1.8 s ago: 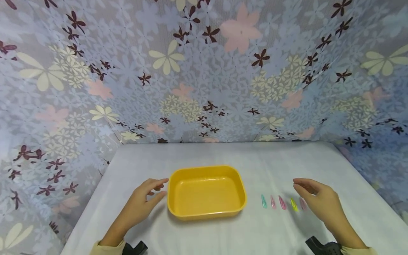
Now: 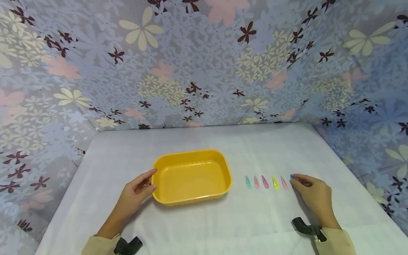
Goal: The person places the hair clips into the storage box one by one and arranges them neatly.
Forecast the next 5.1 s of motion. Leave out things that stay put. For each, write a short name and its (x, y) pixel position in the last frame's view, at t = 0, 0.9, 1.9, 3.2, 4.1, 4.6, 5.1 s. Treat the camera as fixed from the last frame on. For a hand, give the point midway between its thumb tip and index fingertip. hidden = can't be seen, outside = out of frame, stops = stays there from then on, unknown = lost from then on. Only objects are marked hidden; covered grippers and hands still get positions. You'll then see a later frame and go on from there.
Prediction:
blue hair clip: (293, 178) hidden hidden (266, 159) (222, 156) (201, 160) (183, 169)
right hand: (296, 177) (295, 177) (295, 177) (271, 154) (226, 151) (205, 156) (188, 165)

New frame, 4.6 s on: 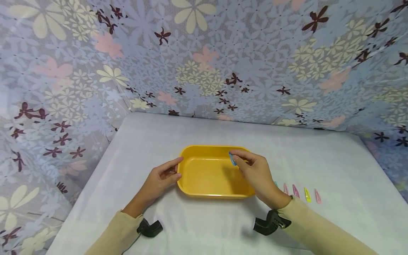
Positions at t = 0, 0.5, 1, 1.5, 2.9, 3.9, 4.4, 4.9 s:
blue hair clip: (233, 159) (212, 164) (198, 172) (191, 177) stops
right hand: (236, 154) (216, 161) (202, 166) (195, 172) (230, 158) (320, 176) (330, 186) (325, 189)

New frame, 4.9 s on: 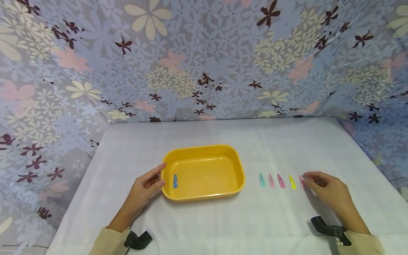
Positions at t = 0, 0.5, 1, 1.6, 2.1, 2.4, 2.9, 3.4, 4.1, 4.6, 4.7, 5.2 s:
light pink hair clip: (302, 182) (302, 180) (301, 180) (300, 179) (302, 179) (304, 181) (305, 183) (306, 177) (273, 160) (241, 162) (237, 163) (210, 165)
right hand: (307, 176) (303, 178) (303, 178) (302, 177) (304, 177) (306, 177) (307, 176) (307, 171) (274, 157) (244, 160) (240, 161) (213, 165)

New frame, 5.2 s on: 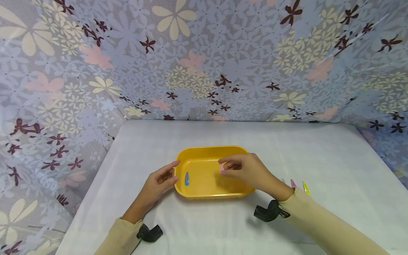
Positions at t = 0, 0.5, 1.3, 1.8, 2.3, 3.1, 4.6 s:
light pink hair clip: (221, 168) (200, 173) (193, 177) stops
right hand: (225, 168) (204, 172) (196, 176) (196, 177) (197, 177) (218, 167) (315, 179)

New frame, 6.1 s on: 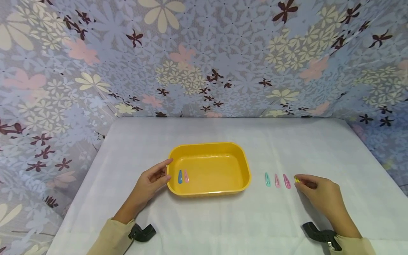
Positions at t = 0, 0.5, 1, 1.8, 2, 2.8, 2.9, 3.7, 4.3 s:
yellow hair clip: (297, 181) (296, 181) (298, 181) (295, 172) (291, 170) (273, 163) (270, 161) (229, 164) (207, 169)
right hand: (300, 180) (300, 180) (300, 179) (299, 169) (294, 167) (275, 160) (273, 158) (234, 163) (212, 168)

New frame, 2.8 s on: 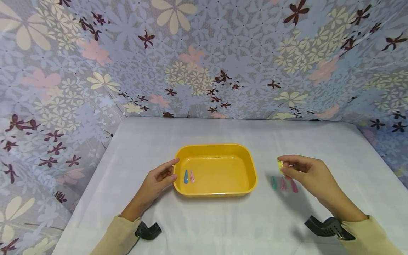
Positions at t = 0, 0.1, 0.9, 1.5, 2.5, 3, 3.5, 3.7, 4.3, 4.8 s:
yellow hair clip: (280, 165) (277, 163) (236, 165) (214, 169) (199, 173) stops
right hand: (283, 163) (280, 161) (240, 164) (218, 169) (203, 172) (203, 174) (203, 174) (206, 167) (246, 154) (291, 166)

